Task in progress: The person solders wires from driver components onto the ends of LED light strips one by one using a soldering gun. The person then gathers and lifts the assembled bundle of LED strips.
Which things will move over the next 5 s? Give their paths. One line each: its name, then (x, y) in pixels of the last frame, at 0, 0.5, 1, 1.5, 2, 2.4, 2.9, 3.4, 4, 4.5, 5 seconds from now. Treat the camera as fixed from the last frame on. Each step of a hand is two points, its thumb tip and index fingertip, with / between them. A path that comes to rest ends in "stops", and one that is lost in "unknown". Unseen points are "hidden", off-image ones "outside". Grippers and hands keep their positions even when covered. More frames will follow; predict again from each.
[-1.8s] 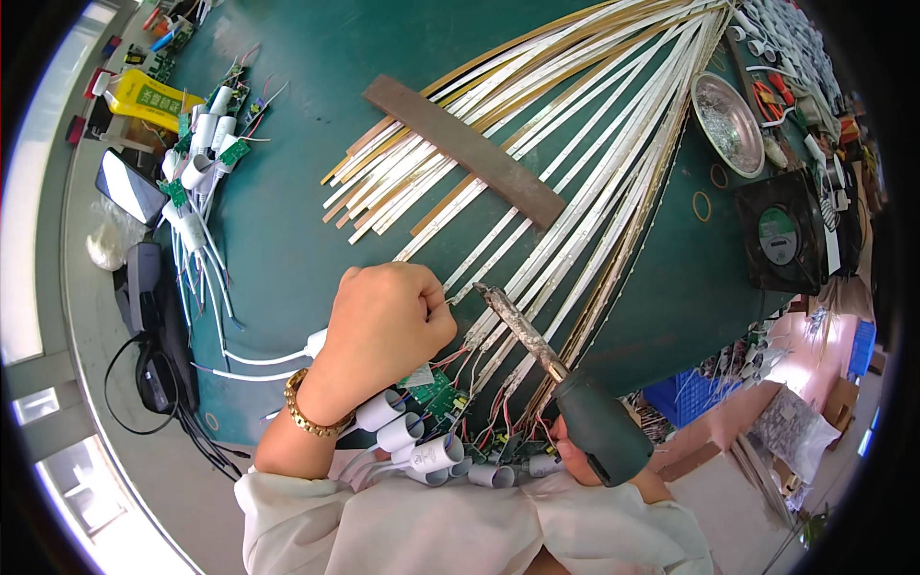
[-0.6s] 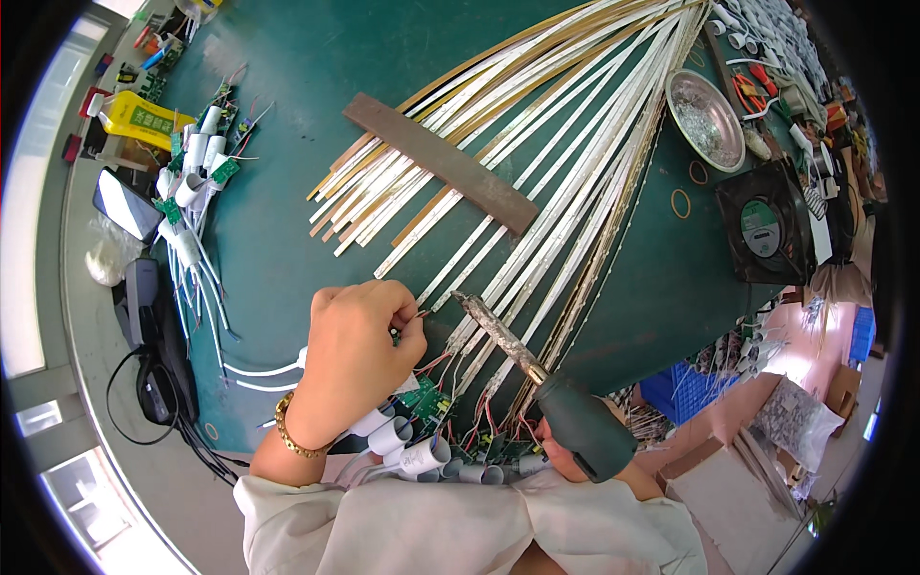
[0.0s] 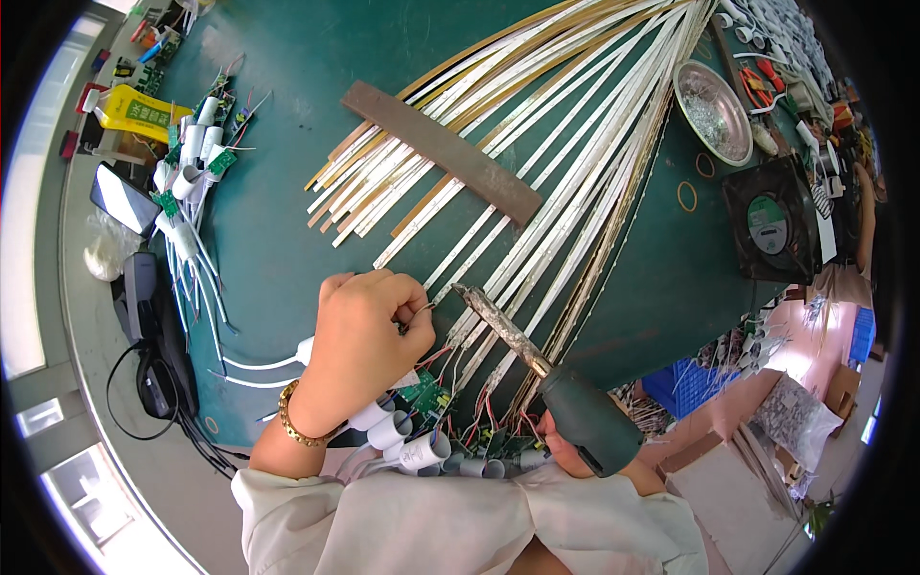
dark green soldering gun: (574, 404) (588, 398) (574, 410) (573, 410) (583, 404) (573, 409) (573, 404) (583, 401) (610, 397) (581, 407) (563, 406)
right hand: (550, 430)/(549, 427) (550, 446)/(549, 417) (545, 455)/(545, 415) (545, 457)/(548, 416) (555, 439)/(556, 423) (539, 449)/(541, 404) (546, 440)/(548, 432) (548, 437)/(549, 422) (562, 440)/(563, 410) (575, 434)/(575, 418) (545, 438)/(548, 405)

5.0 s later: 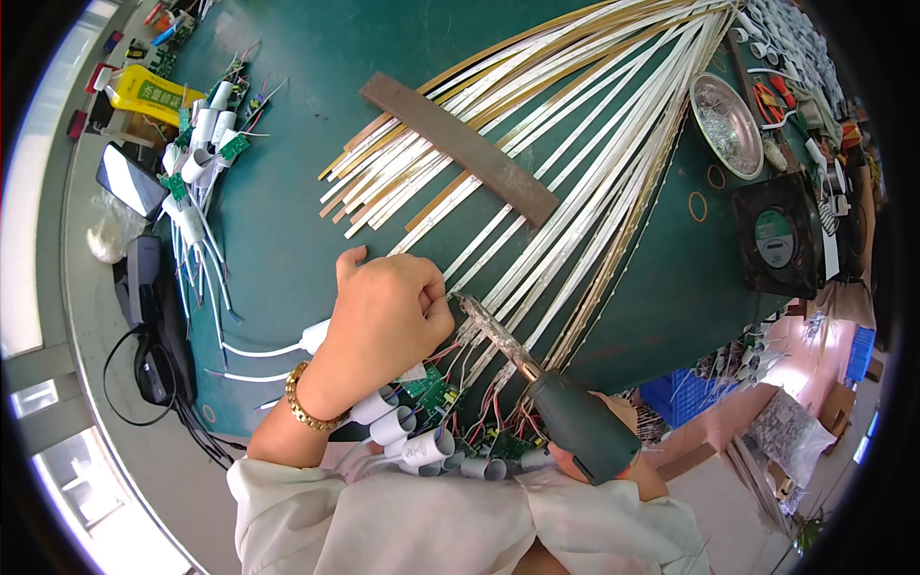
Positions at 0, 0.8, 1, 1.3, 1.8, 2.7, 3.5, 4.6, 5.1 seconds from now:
dark green soldering gun: (565, 408) (583, 403) (585, 405) (586, 404) (580, 406) (581, 403) (591, 406) (600, 401) (611, 374)
left hand: (430, 301)/(429, 305) (428, 299)/(427, 305) (431, 301)/(428, 306) (432, 300)/(430, 305) (433, 301)/(429, 308) (415, 347)/(440, 309) (429, 349)/(440, 304) (436, 350)/(443, 317) (448, 336)/(437, 324)
right hand: (546, 439)/(550, 407) (553, 440)/(555, 424) (555, 443)/(559, 422) (553, 446)/(558, 426) (552, 442)/(556, 425) (552, 445)/(553, 425) (551, 453)/(556, 422) (557, 449)/(561, 431) (581, 422)/(580, 385)

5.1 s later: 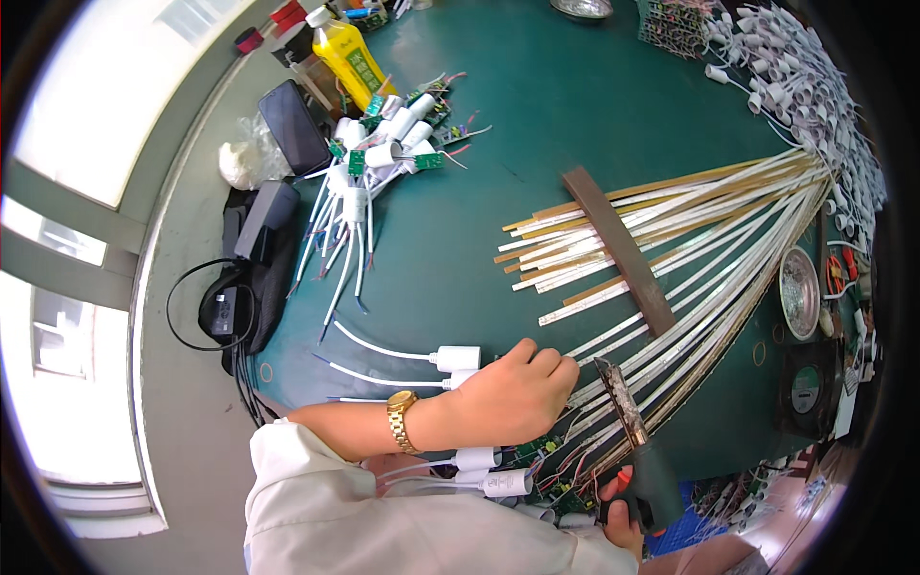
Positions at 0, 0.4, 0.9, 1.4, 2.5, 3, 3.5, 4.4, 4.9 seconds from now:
dark green soldering gun: (650, 471) (649, 467) (644, 468) (639, 485) (625, 438) (632, 443) (627, 445) (662, 445) (690, 415)
driver board with white cap and cable: (457, 358) (471, 384) stops
driver board with white cap and cable: hidden hidden (377, 146) (404, 330) (421, 325) stops
left hand: (551, 398)/(547, 385) (447, 270)/(467, 240) (384, 137)/(383, 142) (519, 328)/(516, 320) stops
right hand: (614, 504)/(620, 476) (614, 495)/(628, 463) (601, 496)/(610, 471) (588, 506)/(598, 484) (578, 484)/(586, 474) (581, 489)/(590, 476) (580, 491)/(584, 472) (600, 489)/(618, 441) (640, 474)/(646, 424)

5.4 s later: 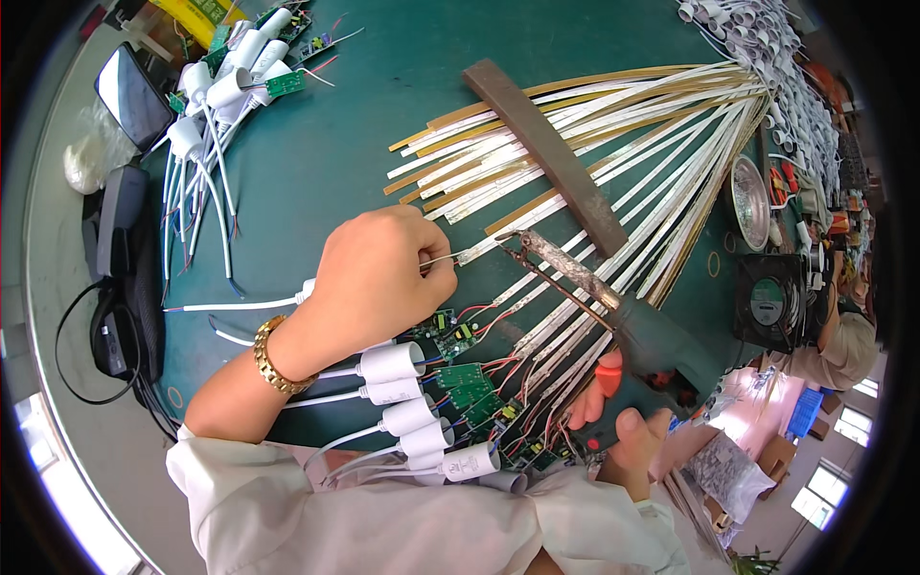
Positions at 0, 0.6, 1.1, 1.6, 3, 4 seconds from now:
dark green soldering gun: (653, 336) (648, 348) (611, 383) (595, 380) (596, 382) (641, 367)
driver board with white cap and cable: (309, 292) (280, 296) (287, 301) (296, 297) (310, 288) (322, 286)
left hand: (437, 265)/(432, 263) (437, 271)/(434, 262) (432, 269)/(432, 264) (430, 266)/(430, 264) (430, 266)/(430, 266) (420, 240)/(418, 236)
right hand: (626, 415)/(602, 352) (615, 420)/(601, 354) (561, 446)/(569, 399) (554, 446)/(549, 416) (558, 445)/(557, 426) (585, 436)/(597, 370)

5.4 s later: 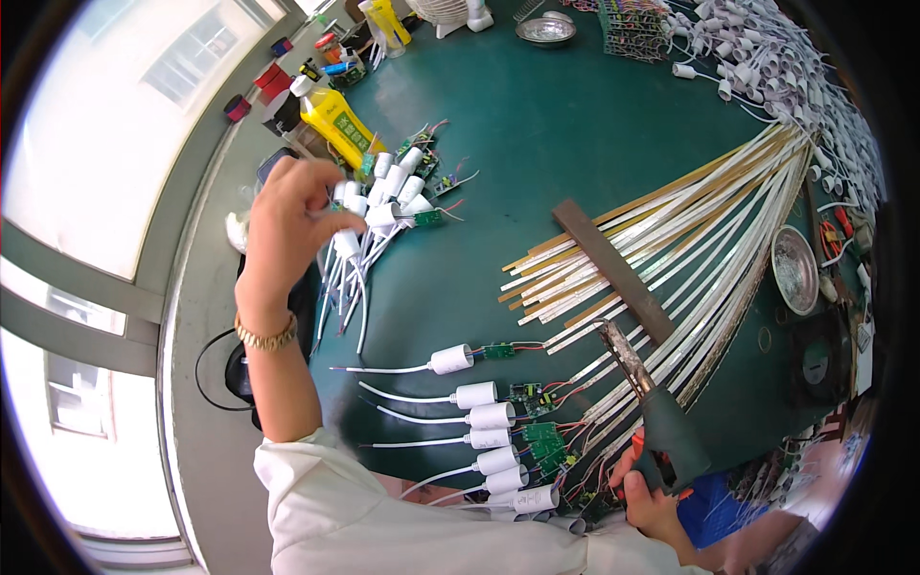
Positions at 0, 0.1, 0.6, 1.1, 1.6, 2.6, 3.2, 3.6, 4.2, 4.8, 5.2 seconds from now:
dark green soldering gun: (666, 418) (663, 419) (656, 421) (649, 423) (647, 424) (637, 429) (637, 433) (636, 431) (649, 431) (642, 449) (639, 435)
long white LED strip: hidden hidden hidden (640, 230) (642, 224) (670, 270) stops
left hand: (361, 225)/(339, 180) (393, 278)/(388, 229) (492, 321)/(503, 300) (497, 307)/(494, 298) (488, 282)/(488, 279) (524, 356)/(519, 350) (510, 352)/(516, 349) (531, 356)/(531, 352) stops
right hand: (626, 476)/(637, 428) (622, 475)/(627, 448) (609, 476)/(613, 468) (603, 485)/(599, 456) (613, 476)/(604, 455) (591, 485)/(597, 468) (588, 493)/(594, 471) (590, 496)/(596, 478) (597, 493)/(615, 444) (602, 507)/(607, 484) (613, 484)/(610, 479)

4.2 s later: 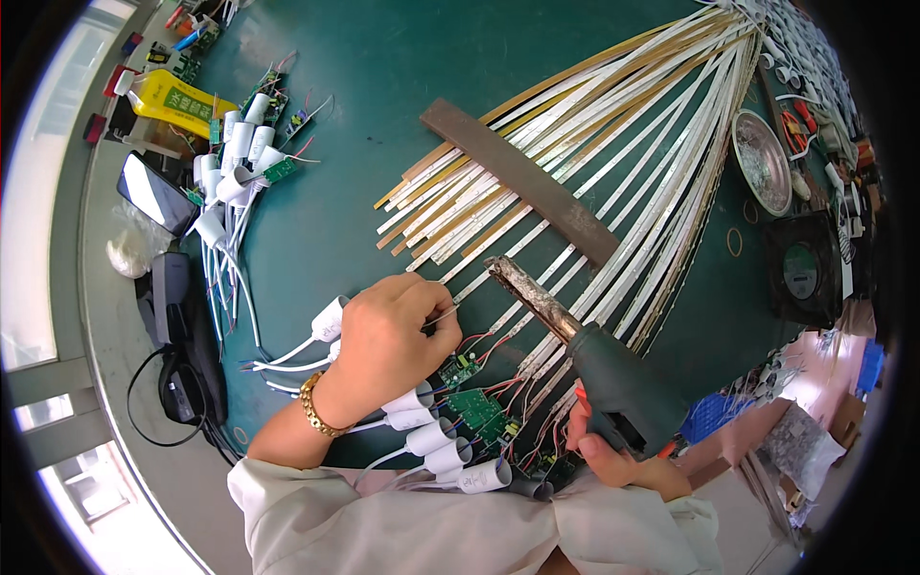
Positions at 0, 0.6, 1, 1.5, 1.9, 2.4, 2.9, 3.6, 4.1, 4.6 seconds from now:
dark green soldering gun: (611, 369) (606, 389) (598, 382) (590, 387) (605, 384) (599, 390) (605, 399) (600, 403) (596, 389) (597, 385)
right hand: (561, 451)/(573, 388) (572, 461)/(572, 435) (574, 451)/(574, 435) (566, 457)/(567, 431) (571, 460)/(569, 411) (569, 459)/(568, 432) (568, 466)/(571, 442) (572, 465)/(575, 455) (567, 449)/(575, 446) (565, 455)/(564, 433)

